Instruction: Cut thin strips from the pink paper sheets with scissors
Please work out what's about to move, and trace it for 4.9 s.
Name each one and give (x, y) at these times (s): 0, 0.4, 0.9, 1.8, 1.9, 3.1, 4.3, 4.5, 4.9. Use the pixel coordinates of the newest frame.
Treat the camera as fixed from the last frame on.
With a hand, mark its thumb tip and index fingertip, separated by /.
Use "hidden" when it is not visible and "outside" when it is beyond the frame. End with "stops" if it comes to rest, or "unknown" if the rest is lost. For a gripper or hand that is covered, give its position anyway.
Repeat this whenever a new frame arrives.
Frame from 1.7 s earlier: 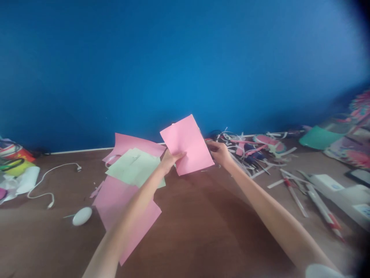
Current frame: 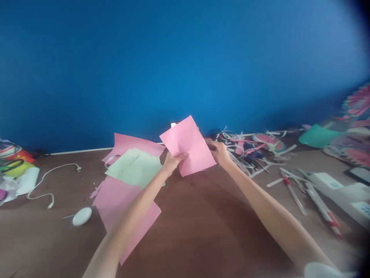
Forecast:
pink paper sheet with pale green backing: (188, 147) (188, 147) (193, 153) (191, 160) (191, 160) (186, 153) (187, 160) (187, 160) (190, 156)
black-handled scissors: (209, 145) (208, 144) (218, 134) (210, 141) (211, 141) (206, 142) (208, 138) stops
left hand: (187, 154)/(181, 143) (187, 154)/(182, 143) (191, 159)/(188, 152) (187, 164)/(188, 156) (187, 164)/(188, 156) (183, 159)/(183, 151) (183, 163)/(184, 156) (183, 164)/(184, 156) (173, 151)/(178, 146)
right hand: (203, 150)/(200, 144) (203, 149)/(201, 142) (208, 141)/(211, 135) (208, 148)/(206, 142) (208, 148)/(206, 142) (203, 154)/(202, 140) (204, 149)/(206, 135) (205, 149)/(206, 136) (210, 147)/(207, 132)

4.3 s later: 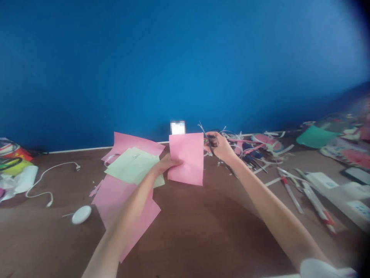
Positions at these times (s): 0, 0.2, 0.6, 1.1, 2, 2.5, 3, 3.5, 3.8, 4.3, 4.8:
pink paper sheet with pale green backing: (186, 159) (187, 160) (189, 156) (184, 163) (184, 180) (177, 180) stops
black-handled scissors: (207, 138) (206, 139) (208, 137) (205, 160) (209, 150) (206, 157) stops
left hand: (183, 163)/(184, 155) (183, 163)/(184, 155) (173, 151)/(178, 145) (177, 151)/(179, 154) (191, 160)/(187, 160) (184, 159)/(184, 160) stops
right hand: (204, 149)/(206, 135) (204, 149)/(205, 136) (210, 146)/(206, 132) (204, 158)/(199, 155) (204, 151)/(204, 140) (216, 160)/(202, 158) (216, 160)/(207, 161) stops

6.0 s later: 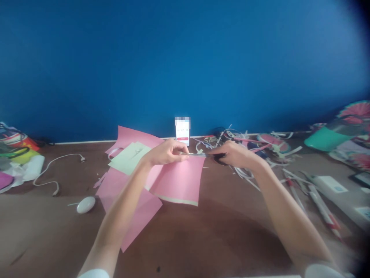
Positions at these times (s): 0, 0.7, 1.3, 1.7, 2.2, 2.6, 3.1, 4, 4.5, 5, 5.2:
pink paper sheet with pale green backing: (179, 179) (181, 178) (181, 174) (177, 173) (179, 178) (192, 189) stops
black-handled scissors: (209, 155) (216, 143) (212, 150) (212, 152) (212, 144) (211, 147) (210, 148) (209, 152) (210, 150) (201, 147) (191, 138)
left hand: (189, 158)/(187, 160) (190, 156)/(191, 157) (187, 151)/(192, 151) (185, 151)/(190, 151) (192, 157)/(192, 158) (199, 175)/(200, 164) (197, 151)/(194, 154) (192, 145)/(191, 151) (191, 152)/(190, 147) (186, 144)/(186, 146) (182, 141)/(181, 142)
right hand: (221, 157)/(208, 158) (216, 151)/(210, 146) (217, 155)/(207, 149) (221, 155)/(207, 152) (216, 150)/(210, 145) (221, 151)/(208, 146) (218, 151)/(206, 143) (213, 153)/(204, 146) (215, 152)/(205, 144) (206, 149)/(197, 141) (198, 143)/(191, 137)

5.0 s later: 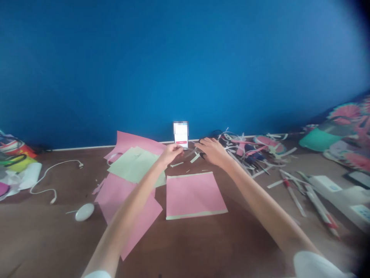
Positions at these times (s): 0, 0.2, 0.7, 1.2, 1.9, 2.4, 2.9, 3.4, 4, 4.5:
pink paper sheet with pale green backing: (194, 195) (194, 195) (194, 195) (194, 195) (194, 195) (194, 195) (194, 195) (194, 195) (189, 189) (186, 178)
black-handled scissors: (199, 151) (189, 142) (182, 136) (182, 142) (185, 139) (184, 140) (187, 140) (195, 137) (198, 134) (196, 142)
left hand: (185, 148)/(185, 150) (180, 144)/(180, 146) (175, 140)/(176, 140) (173, 139)/(174, 144) (168, 140)/(170, 146) (176, 146)/(177, 150) (178, 153)/(175, 154) (201, 185)/(198, 173) (193, 169)/(196, 167) (189, 159)/(187, 154)
right hand: (205, 152)/(195, 145) (196, 147)/(190, 140) (187, 140)/(182, 133) (188, 148)/(180, 142) (189, 146)/(184, 138) (188, 145)/(183, 138) (191, 147)/(187, 139) (197, 143)/(195, 136) (197, 143)/(197, 138) (196, 153)/(192, 147)

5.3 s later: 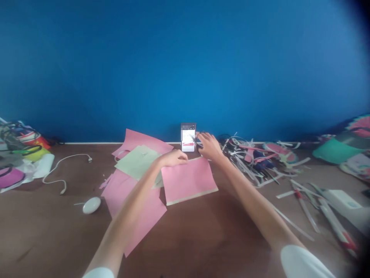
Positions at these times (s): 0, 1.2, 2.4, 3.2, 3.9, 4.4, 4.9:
pink paper sheet with pale green backing: (188, 181) hidden (184, 173) stops
black-handled scissors: (197, 143) (192, 149) (196, 151) (205, 142) (202, 153) stops
right hand: (200, 145)/(195, 138) (197, 156)/(192, 155) (206, 154)/(193, 152) (215, 149)/(201, 142) (210, 156)/(198, 155) (210, 156)/(200, 158) unknown

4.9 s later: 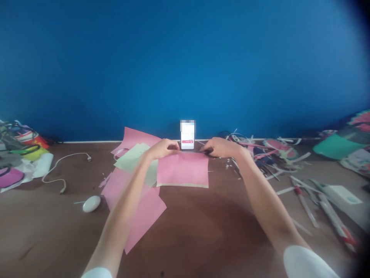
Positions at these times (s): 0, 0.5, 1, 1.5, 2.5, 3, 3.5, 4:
pink paper sheet with pale green backing: (183, 169) (184, 171) (184, 171) (184, 169) (186, 171) (188, 174) (188, 173) (191, 171)

